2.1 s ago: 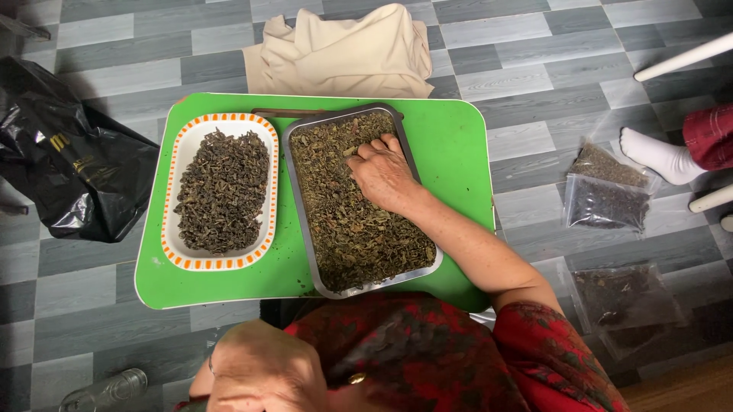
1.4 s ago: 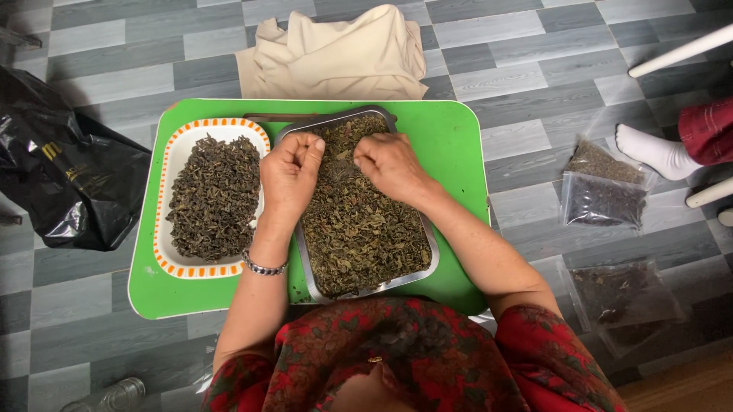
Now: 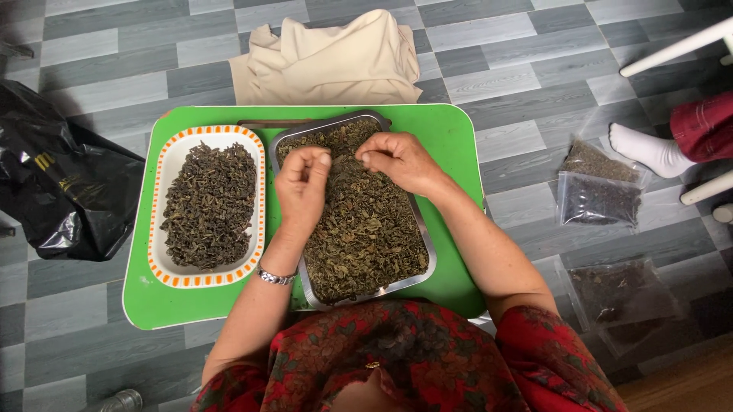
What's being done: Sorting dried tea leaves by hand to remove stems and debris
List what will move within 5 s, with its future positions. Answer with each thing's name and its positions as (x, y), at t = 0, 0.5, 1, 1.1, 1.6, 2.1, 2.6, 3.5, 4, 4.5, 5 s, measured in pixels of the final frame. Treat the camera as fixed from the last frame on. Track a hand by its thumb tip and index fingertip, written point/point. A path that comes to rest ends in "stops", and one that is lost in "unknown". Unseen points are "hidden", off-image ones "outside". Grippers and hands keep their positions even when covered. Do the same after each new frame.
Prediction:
left hand: (323, 152)/(328, 153) (287, 142)/(299, 145) (309, 150)/(314, 139) (311, 150)/(319, 141) (339, 186)/(339, 176) (331, 176)/(332, 168) (345, 178)/(352, 176) (341, 177)/(342, 174) (331, 158)/(338, 157) (323, 154)/(330, 156) (302, 149)/(308, 149)
right hand: (362, 155)/(357, 159) (355, 175)/(345, 173) (359, 174)/(348, 159) (368, 165)/(357, 153) (361, 170)/(361, 169) (363, 184)/(353, 179) (362, 158)/(365, 165) (372, 165)/(366, 171) (360, 154)/(358, 156) (357, 156)/(359, 159) (375, 194)/(354, 205)

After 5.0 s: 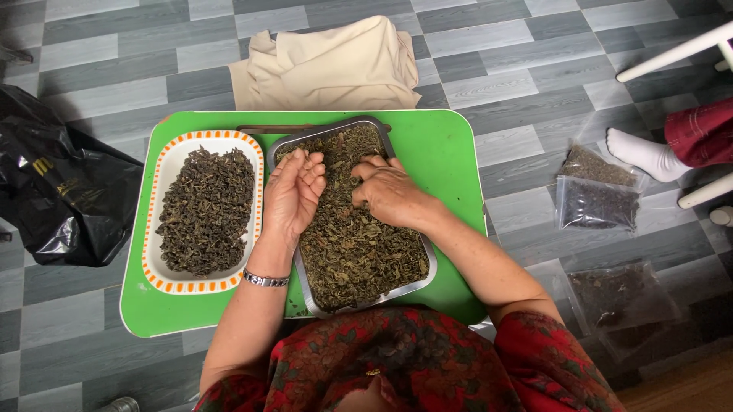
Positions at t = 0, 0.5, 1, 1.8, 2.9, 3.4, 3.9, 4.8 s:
pinch of dried tea leaves and stems: (325, 159) (321, 156) (334, 164) (336, 164) (336, 165) (338, 165) (344, 172) hidden
left hand: (301, 154)/(307, 153) (317, 161)/(320, 152) (331, 165)/(329, 158) (332, 166)/(331, 159) (332, 168)/(332, 160) (334, 169)/(334, 161) (339, 175)/(341, 168) (345, 186)/(342, 170)
right hand: (374, 198)/(353, 209) (366, 175)/(364, 177) (357, 201)/(355, 205) (348, 219)/(340, 221) (357, 191)/(355, 194) (357, 206)/(355, 204) (360, 171)/(358, 178) (365, 159)/(353, 161)

